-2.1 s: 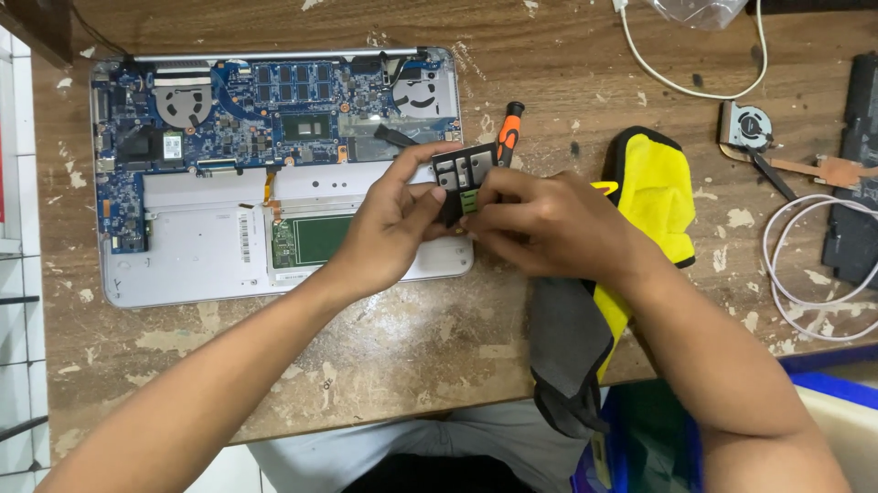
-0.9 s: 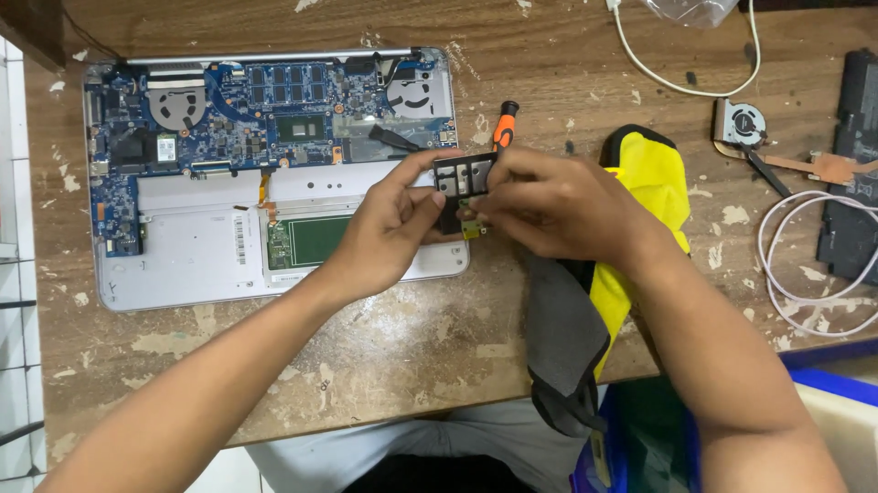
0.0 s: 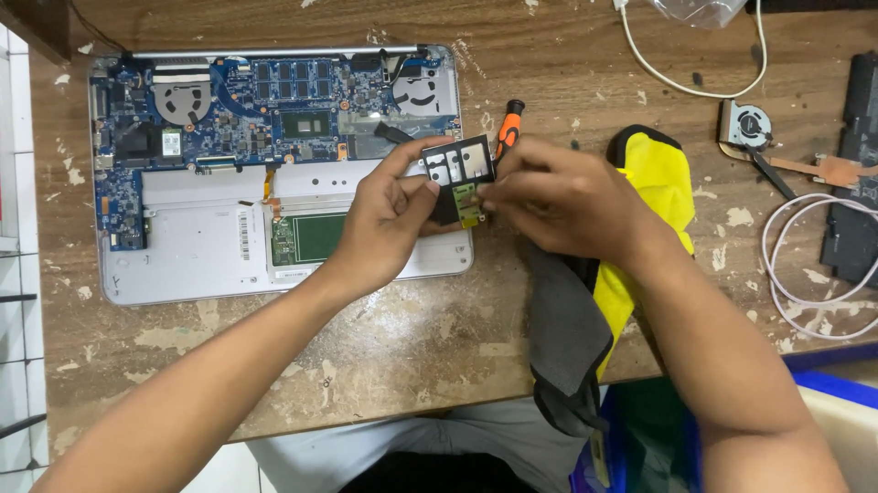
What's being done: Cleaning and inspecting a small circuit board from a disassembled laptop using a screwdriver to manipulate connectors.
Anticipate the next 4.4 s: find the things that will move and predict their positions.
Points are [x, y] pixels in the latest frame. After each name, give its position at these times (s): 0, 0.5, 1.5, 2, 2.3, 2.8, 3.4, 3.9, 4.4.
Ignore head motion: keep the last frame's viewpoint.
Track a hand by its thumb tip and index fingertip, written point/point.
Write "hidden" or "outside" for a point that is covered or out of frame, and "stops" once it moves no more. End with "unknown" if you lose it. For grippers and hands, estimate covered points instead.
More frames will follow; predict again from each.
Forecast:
small black circuit board with green label: [460, 181] [460, 185] [478, 210] [477, 211] [483, 219] [471, 205] [476, 217] stops
left hand: [434, 185]/[453, 138] [426, 189]/[444, 143] [455, 213]/[479, 163] [451, 213]/[475, 162] [466, 231]/[480, 177] [455, 239]/[475, 162] [470, 233]/[485, 166] [468, 230]/[479, 167] [460, 226]/[479, 164]
right hand: [490, 196]/[493, 203] [489, 191]/[492, 198] [498, 169]/[497, 174] [495, 187]/[493, 190] [491, 178]/[489, 188] [487, 218]/[504, 228] [486, 190]/[486, 206] [501, 180]/[501, 193] [497, 214]/[508, 218]

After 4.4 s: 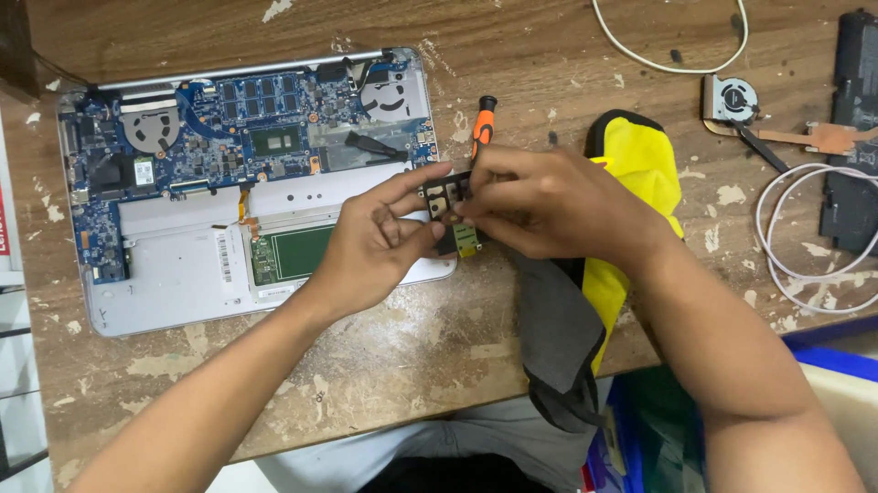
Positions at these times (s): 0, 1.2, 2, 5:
small black circuit board with green label: [454, 214] [455, 206] [462, 217] [451, 242]
left hand: [439, 229]/[451, 164] [428, 225]/[443, 160] [427, 231]/[443, 170] [327, 48]/[326, 42]
right hand: [473, 214]/[483, 217] [481, 215]/[489, 226] [474, 183]/[475, 191] [458, 202]/[457, 201]

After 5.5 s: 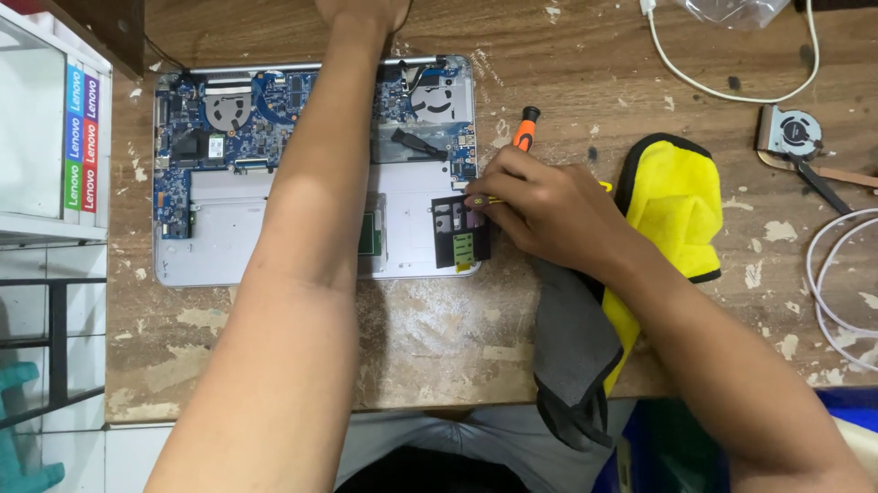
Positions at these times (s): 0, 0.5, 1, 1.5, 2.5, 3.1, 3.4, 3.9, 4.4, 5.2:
small black circuit board with green label: [461, 231] [461, 231] [470, 191] [463, 186] [466, 190] [467, 191] [469, 195] [472, 195] [471, 194] [464, 191]
thin yellow-handled tool: [540, 194] [546, 184] [550, 166] [547, 169] [539, 154] [534, 158] [529, 163] [532, 158] [533, 166] [534, 179]
right hand: [481, 199]/[481, 199] [498, 185]/[481, 179] [503, 161]/[495, 150] [516, 162]/[495, 151] [504, 154]/[511, 150] [491, 150]/[488, 154] [486, 157]/[482, 163] [490, 152]/[488, 157] [483, 173]/[485, 176] [473, 182]/[474, 183]

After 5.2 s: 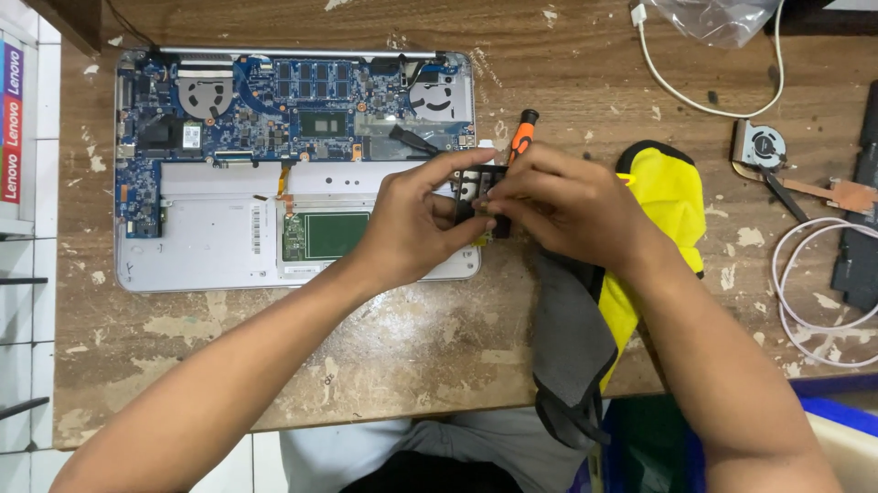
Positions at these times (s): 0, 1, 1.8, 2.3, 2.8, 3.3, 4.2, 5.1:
small black circuit board with green label: [480, 200] [479, 198] [493, 218] [487, 211] [478, 196] [478, 195] [477, 197] [495, 231]
thin yellow-handled tool: [556, 192] [563, 188] hidden hidden [562, 173] [571, 170] [576, 163] hidden
left hand: [485, 231]/[495, 160] [487, 234]/[493, 156] [486, 229]/[495, 150] [487, 222]/[497, 158] [481, 203]/[483, 146] [479, 201]/[476, 146] [477, 202]/[478, 147] [496, 240]/[512, 163]
right hand: [492, 192]/[494, 194] [494, 196]/[500, 196] [509, 174]/[502, 179] [506, 176]/[507, 185] [519, 167]/[515, 173] [526, 163]/[526, 169] [534, 153]/[535, 164] [509, 192]/[509, 191]

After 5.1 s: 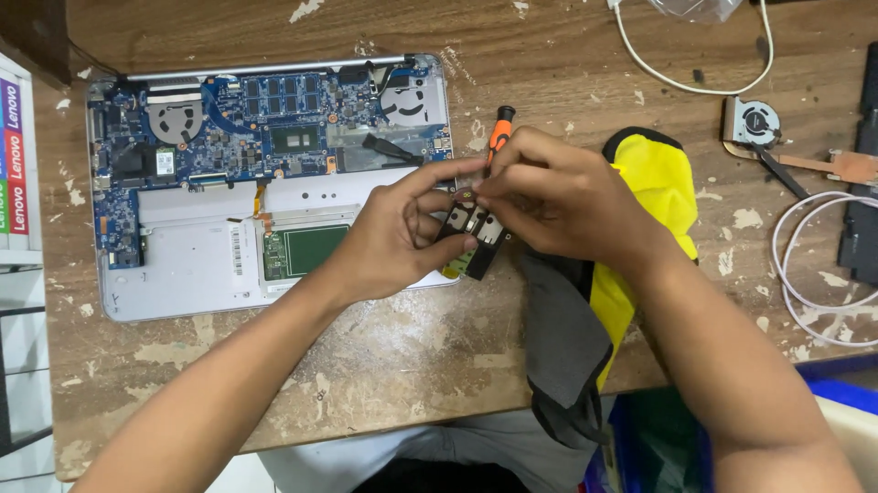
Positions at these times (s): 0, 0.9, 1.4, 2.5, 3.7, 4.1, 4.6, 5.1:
small black circuit board with green label: [473, 236] [465, 215] [466, 216] [466, 225] [475, 215] [475, 213] [480, 229] [467, 200]
left hand: [476, 244]/[485, 165] [469, 224]/[472, 167] [470, 223]/[470, 168] [469, 236]/[481, 166] [446, 231]/[476, 164] [451, 230]/[473, 157] [456, 243]/[475, 153] [442, 217]/[450, 133]
right hand: [484, 196]/[483, 194] [479, 196]/[478, 191] [489, 180]/[489, 177] [470, 202]/[481, 214] [498, 183]/[503, 191] [499, 173]/[501, 179] [488, 184]/[488, 197] [495, 183]/[504, 196]

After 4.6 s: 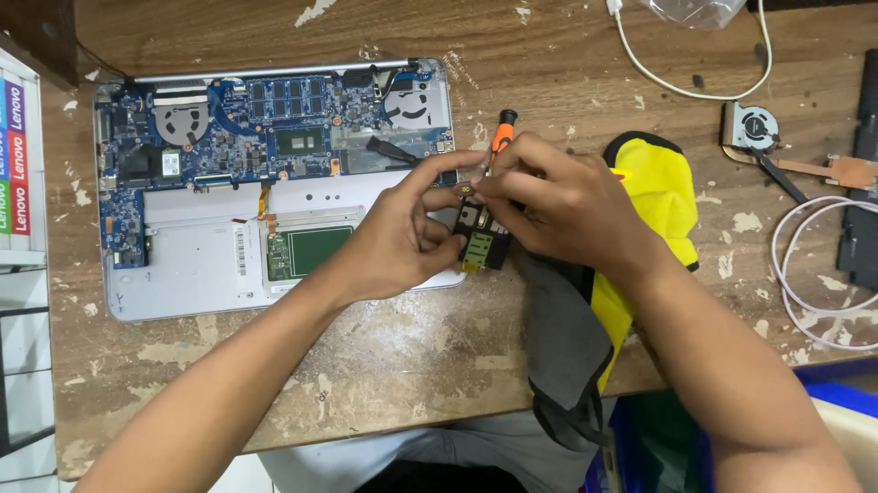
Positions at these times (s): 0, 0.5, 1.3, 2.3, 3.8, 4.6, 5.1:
small black circuit board with green label: [483, 230] [470, 201] [474, 208] [466, 197] [475, 207] [476, 215] [477, 214]
left hand: [459, 244]/[479, 155] [445, 218]/[453, 135] [451, 227]/[467, 145] [444, 212]/[453, 138] [448, 225]/[461, 140] [451, 236]/[469, 143] [451, 234]/[466, 140]
right hand: [491, 186]/[491, 199] [498, 184]/[507, 197] [496, 179]/[498, 188] [501, 198]/[492, 198] [517, 170]/[496, 171] [499, 186]/[486, 194] [500, 175]/[485, 183]

